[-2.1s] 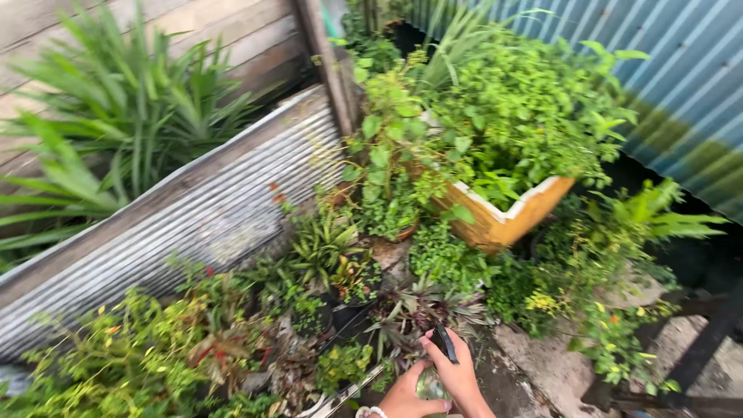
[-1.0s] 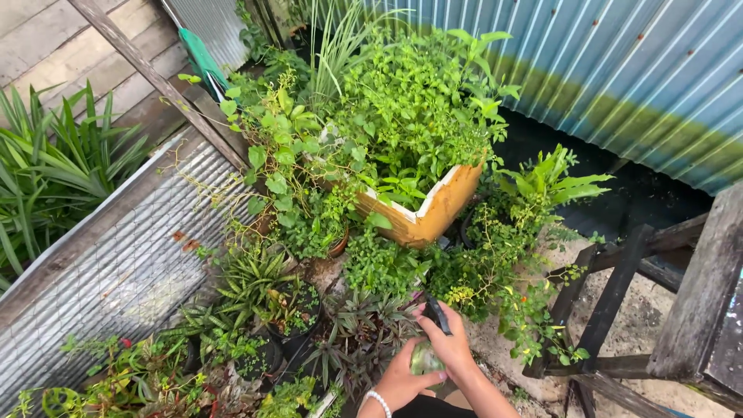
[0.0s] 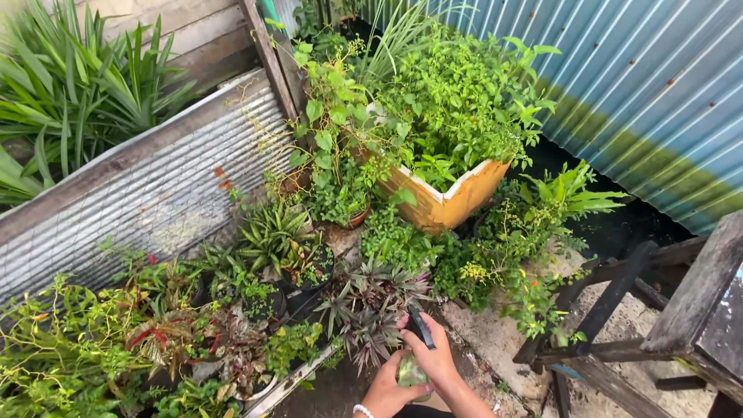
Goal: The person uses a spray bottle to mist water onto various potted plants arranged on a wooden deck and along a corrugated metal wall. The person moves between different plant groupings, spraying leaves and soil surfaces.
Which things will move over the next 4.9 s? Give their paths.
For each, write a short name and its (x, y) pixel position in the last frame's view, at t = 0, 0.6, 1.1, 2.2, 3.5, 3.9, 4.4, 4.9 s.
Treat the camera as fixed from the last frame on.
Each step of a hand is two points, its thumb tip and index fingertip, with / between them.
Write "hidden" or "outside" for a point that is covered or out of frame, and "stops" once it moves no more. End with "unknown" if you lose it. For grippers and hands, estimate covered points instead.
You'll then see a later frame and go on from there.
clear green spray bottle with black nozzle: (413, 356) (421, 357) (453, 276) (485, 257) (425, 300) (380, 354) (393, 369) (435, 296)
left hand: (433, 385)/(417, 351) (440, 385)/(424, 356) (471, 298)/(451, 271) (500, 267)/(481, 255) (439, 320)/(415, 301) (398, 377)/(391, 351) (408, 402)/(401, 364) (449, 319)/(430, 297)
right hand: (403, 330)/(400, 325) (412, 329)/(408, 323) (441, 251)/(436, 250) (473, 232)/(466, 231) (407, 278)/(406, 276) (361, 327)/(362, 324) (378, 340)/(376, 334) (430, 265)/(426, 262)

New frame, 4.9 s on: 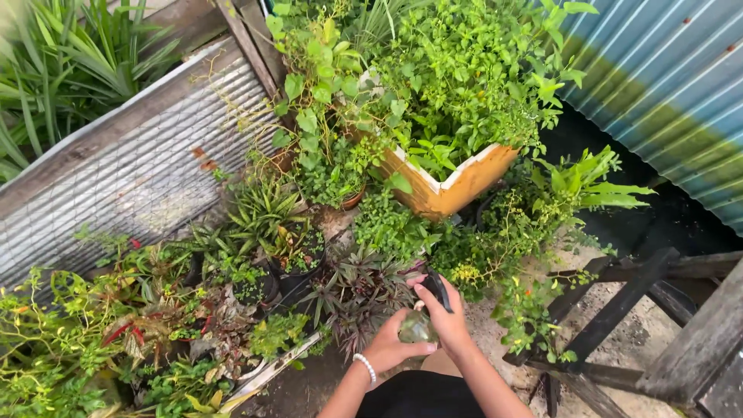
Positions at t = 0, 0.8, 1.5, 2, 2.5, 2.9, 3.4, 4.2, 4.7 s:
clear green spray bottle with black nozzle: (420, 318) (444, 271) (390, 312) (346, 376) (361, 399) (383, 381) (415, 329) (449, 289) (441, 296)
left hand: (433, 348)/(418, 314) (460, 295)/(442, 277) (415, 329)/(391, 302) (372, 399)/(354, 366) outside/(366, 387) (395, 408)/(388, 364) (428, 349)/(416, 314) (462, 303)/(447, 279) (455, 313)/(437, 291)
right hand: (417, 286)/(412, 281) (441, 240)/(435, 242) (368, 282)/(366, 290) (323, 347)/(324, 362) (351, 367)/(347, 377) (377, 343)/(373, 347) (408, 297)/(406, 304) (443, 258)/(438, 263) (434, 268)/(431, 271)

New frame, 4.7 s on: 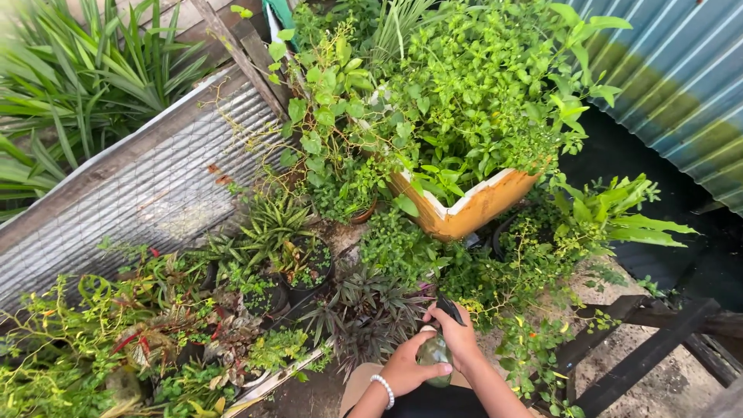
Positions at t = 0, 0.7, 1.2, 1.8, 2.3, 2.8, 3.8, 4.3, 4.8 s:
clear green spray bottle with black nozzle: (437, 345) (373, 385) outside outside outside outside outside outside outside
left hand: (448, 367)/(435, 335) (385, 407)/(375, 368) outside outside outside outside/(214, 414) outside outside outside
right hand: (431, 313)/(427, 317) (358, 349)/(357, 353) outside outside (171, 397)/(167, 406) (179, 392)/(178, 396) outside outside outside

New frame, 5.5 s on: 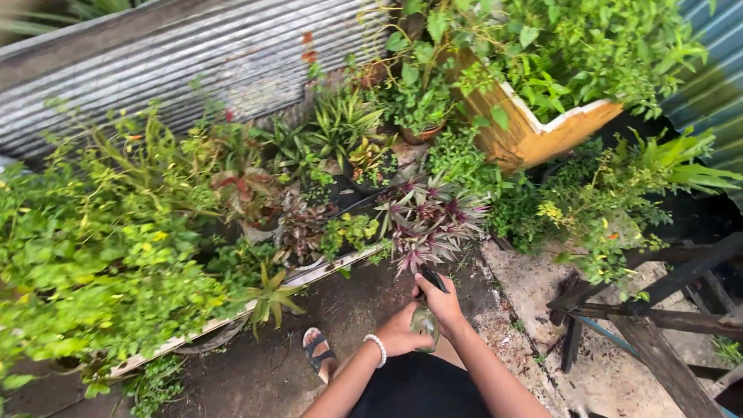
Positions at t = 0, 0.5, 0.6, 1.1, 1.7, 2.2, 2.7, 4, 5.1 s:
clear green spray bottle with black nozzle: (426, 316) (487, 289) (496, 288) (518, 258) (541, 225) (590, 197) (623, 192) (636, 236) (520, 254)
left hand: (430, 343)/(427, 315) (502, 316)/(484, 285) (511, 312)/(493, 282) (523, 285)/(513, 258) (546, 246)/(540, 229) (605, 217)/(581, 198) (641, 212)/(616, 191) (656, 251)/(626, 239) (554, 266)/(507, 252)
right hand: (416, 277)/(415, 291) (483, 253)/(476, 262) (497, 248)/(488, 257) (525, 218)/(515, 227) (551, 189)/(541, 199) (598, 162)/(591, 176) (632, 161)/(628, 170) (649, 213)/(647, 220) (515, 218)/(527, 232)

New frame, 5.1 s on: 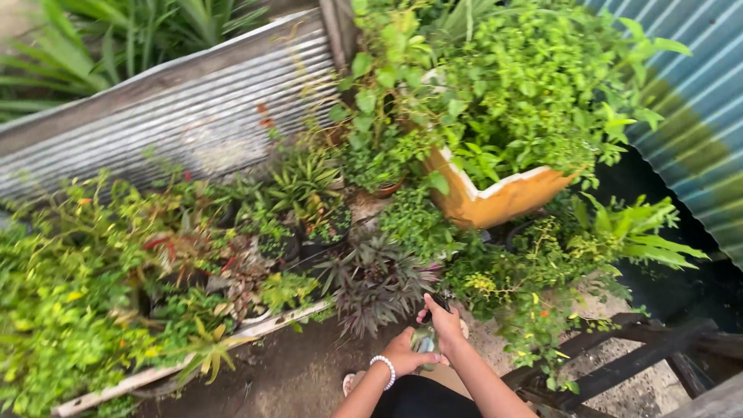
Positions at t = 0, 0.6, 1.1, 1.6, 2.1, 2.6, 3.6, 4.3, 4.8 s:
clear green spray bottle with black nozzle: (426, 334) (355, 351) (306, 324) (230, 268) (224, 248) (152, 246) (148, 279) (190, 287) (213, 288)
left hand: (443, 357)/(416, 331) (369, 375)/(359, 358) (321, 344)/(313, 322) (249, 282)/(229, 263) (239, 266)/(222, 247) (168, 273)/(158, 242) (164, 305)/(166, 277) (205, 312)/(208, 279) (233, 312)/(232, 277)
right hand: (425, 296)/(448, 307) (341, 314)/(342, 331) (284, 291)/(288, 308) (120, 222)/(124, 220) (44, 225)/(60, 190) (120, 243)/(132, 213) (116, 254)/(123, 262) (161, 262)/(169, 277) (173, 265)/(183, 277)

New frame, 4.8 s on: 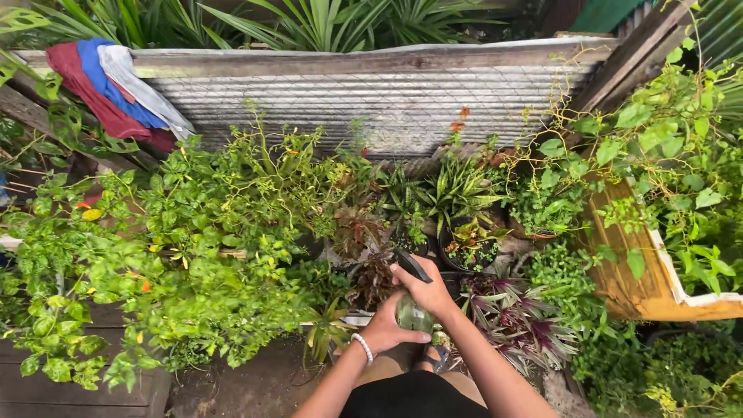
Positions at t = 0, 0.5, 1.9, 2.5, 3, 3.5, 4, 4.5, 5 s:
clear green spray bottle with black nozzle: (413, 302) (442, 302) (346, 308) (340, 307) (362, 309) (410, 313) (471, 315) (454, 302) (368, 286)
left hand: (428, 337)/(416, 291) (459, 343)/(444, 293) (364, 343)/(355, 294) (356, 343)/(348, 294) (376, 347)/(367, 299) (423, 347)/(407, 299) (478, 351)/(472, 312) (465, 337)/(453, 294) (382, 319)/(372, 277)
right hand: (392, 266)/(396, 281) (421, 267)/(421, 271) (319, 274)/(321, 280) (315, 274)/(319, 285) (340, 277)/(340, 279) (393, 276)/(392, 277) (463, 273)/(459, 278) (444, 262)/(439, 268) (347, 252)/(345, 258)

